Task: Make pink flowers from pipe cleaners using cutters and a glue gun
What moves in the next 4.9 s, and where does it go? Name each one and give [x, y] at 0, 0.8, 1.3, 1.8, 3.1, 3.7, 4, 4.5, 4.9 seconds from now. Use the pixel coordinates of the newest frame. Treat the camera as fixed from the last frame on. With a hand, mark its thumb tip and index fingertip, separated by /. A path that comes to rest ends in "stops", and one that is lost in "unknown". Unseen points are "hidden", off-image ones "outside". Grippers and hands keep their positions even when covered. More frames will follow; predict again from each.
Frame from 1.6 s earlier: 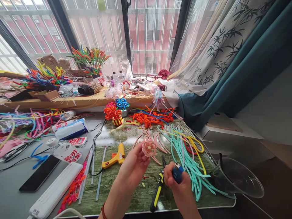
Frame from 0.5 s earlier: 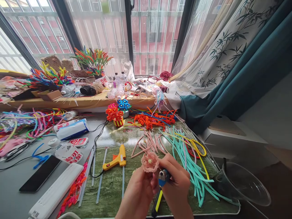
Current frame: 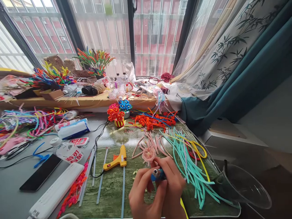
pink pipe cleaner flower: [149, 155] [153, 159] [151, 148] [138, 121] [135, 118] [135, 118] [134, 117] [134, 119] [141, 113]
blue lighter: [157, 175] [131, 165] [136, 149] [133, 126] [129, 122] [129, 124] stops
left hand: [167, 182]/[160, 171] [134, 166]/[138, 169] [139, 149]/[136, 162] [134, 124]/[136, 128] [130, 118]/[130, 125] [131, 120]/[132, 124] [132, 121]/[133, 125] [131, 120]/[132, 124] [130, 121]/[130, 128]
right hand: [155, 164]/[150, 160] [155, 165]/[154, 164] [157, 150]/[155, 153] [140, 120]/[138, 122] [139, 116]/[138, 119] [139, 116]/[138, 118] [138, 115]/[137, 118] [139, 116]/[138, 119] [141, 113]/[141, 116]

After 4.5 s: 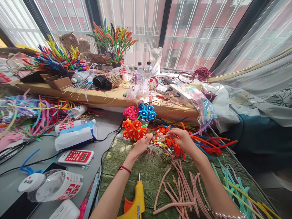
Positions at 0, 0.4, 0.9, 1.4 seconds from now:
pink pipe cleaner flower: [161, 136] [177, 133] [192, 160] outside
blue lighter: [151, 139] [150, 142] [147, 147] [145, 149]
left hand: [153, 135]/[153, 140] [154, 138]/[151, 146] [153, 145]/[149, 148] [148, 151]/[145, 146]
right hand: [169, 134]/[167, 138] [179, 135]/[175, 138] [185, 161]/[185, 171] outside

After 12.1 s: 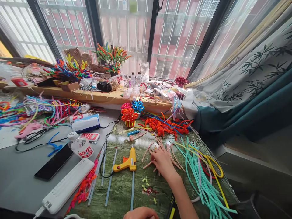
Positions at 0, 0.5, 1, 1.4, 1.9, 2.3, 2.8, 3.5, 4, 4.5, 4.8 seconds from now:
pink pipe cleaner: hidden hidden [161, 159] [167, 174] [180, 186] [183, 185] [181, 189] [174, 198] [173, 199] [174, 202] [175, 203]
pink pipe cleaner: [147, 150] [147, 150] [147, 150] [147, 150] [152, 145] [171, 175] [178, 188] [171, 196] [168, 198] [170, 202] [172, 202]
right hand: [153, 162]/[152, 162] [153, 159]/[152, 159] [156, 152]/[154, 155] [165, 177]/[162, 178] [179, 182]/[175, 186] [181, 184]/[179, 187] [180, 188]/[176, 192] [171, 197]/[169, 205] [166, 200]/[169, 209] [168, 203]/[170, 211] [167, 204]/[162, 207]

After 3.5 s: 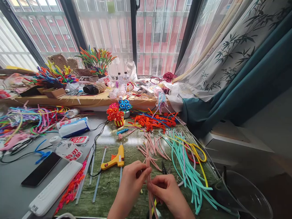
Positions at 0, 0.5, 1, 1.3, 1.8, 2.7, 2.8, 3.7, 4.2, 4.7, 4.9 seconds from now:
pink pipe cleaner: [150, 185] [150, 187] [151, 189] [150, 189] [146, 191] [142, 190] [142, 191] [140, 191] [139, 190] [139, 194] [137, 194]
pink pipe cleaner: [148, 184] [146, 187] [148, 189] [148, 189] [144, 191] [138, 191] [138, 191] [138, 192] [138, 190] [137, 194] [135, 194]
left hand: [151, 168]/[149, 179] [149, 168]/[146, 184] [153, 171]/[151, 183] [151, 172]/[149, 184] [144, 170]/[141, 184] [139, 170]/[137, 185] [139, 170]/[140, 183] [140, 168]/[140, 179] [139, 169]/[140, 178] [138, 171]/[135, 184] [137, 171]/[134, 183]
right hand: [146, 185]/[147, 193] [144, 188]/[148, 197] [145, 191]/[150, 198] [142, 191]/[141, 195] [140, 190]/[145, 199] [132, 185]/[141, 199] [132, 185]/[141, 199] [133, 185]/[142, 200] [136, 178]/[135, 180] [138, 178]/[137, 186] [137, 178]/[137, 186]

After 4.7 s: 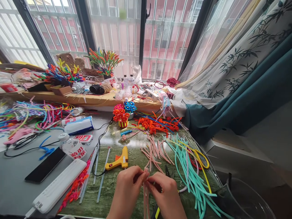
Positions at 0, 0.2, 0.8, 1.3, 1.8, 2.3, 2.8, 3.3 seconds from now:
pink pipe cleaner: [147, 195] [145, 194] [148, 194] [145, 194] [146, 194] [145, 194] [148, 195] [165, 195]
pink pipe cleaner: [145, 195] [143, 194] [146, 194] [143, 194] [143, 194] [144, 194] [144, 194] [162, 195]
left hand: [147, 172]/[143, 184] [146, 172]/[142, 184] [146, 173]/[145, 182] [144, 171]/[144, 181] [145, 172]/[144, 181] [147, 171]/[147, 180] [148, 173]/[147, 182] [149, 158]/[147, 163]
right hand: [146, 179]/[145, 187] [145, 178]/[144, 187] [147, 180]/[146, 186] [143, 180]/[142, 186] [144, 176]/[143, 188] [143, 179]/[142, 188] [145, 178]/[148, 192] [163, 179]/[162, 190]

